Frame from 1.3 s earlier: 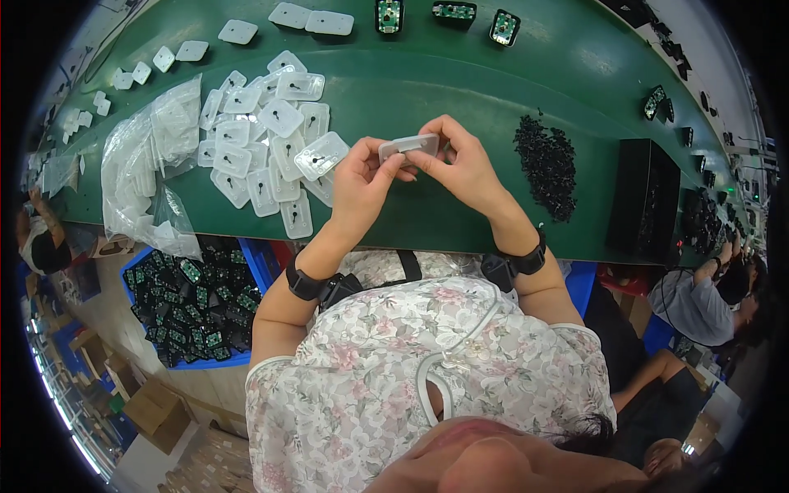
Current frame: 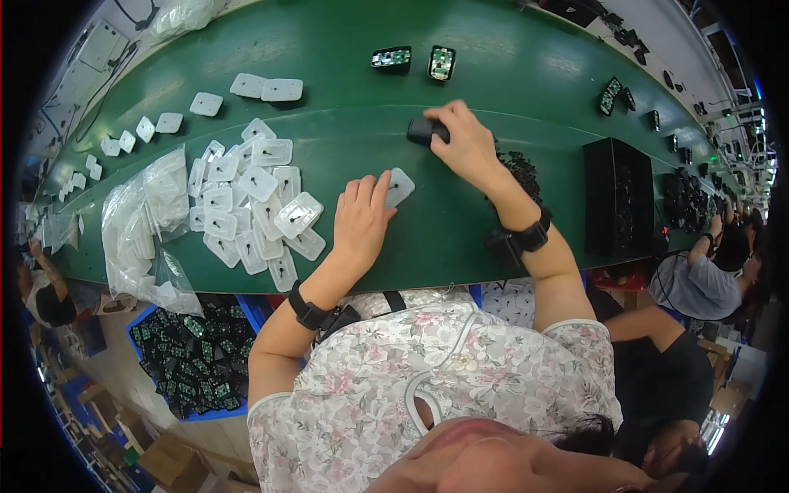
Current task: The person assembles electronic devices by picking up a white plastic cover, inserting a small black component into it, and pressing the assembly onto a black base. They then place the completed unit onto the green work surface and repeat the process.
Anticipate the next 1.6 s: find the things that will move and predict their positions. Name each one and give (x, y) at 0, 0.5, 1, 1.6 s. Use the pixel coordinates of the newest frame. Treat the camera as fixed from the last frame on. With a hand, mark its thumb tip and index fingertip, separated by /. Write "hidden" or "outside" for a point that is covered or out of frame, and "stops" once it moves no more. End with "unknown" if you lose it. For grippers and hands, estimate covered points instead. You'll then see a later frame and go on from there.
black base with circuit board: (428, 131) (408, 170) (395, 190) (409, 190)
left hand: (390, 211)/(386, 173) (360, 196)/(358, 161) (362, 209)/(387, 180) (377, 216)/(395, 180)
right hand: (432, 138)/(432, 112) (425, 174)/(417, 150) (414, 200)/(398, 178) (425, 200)/(408, 179)

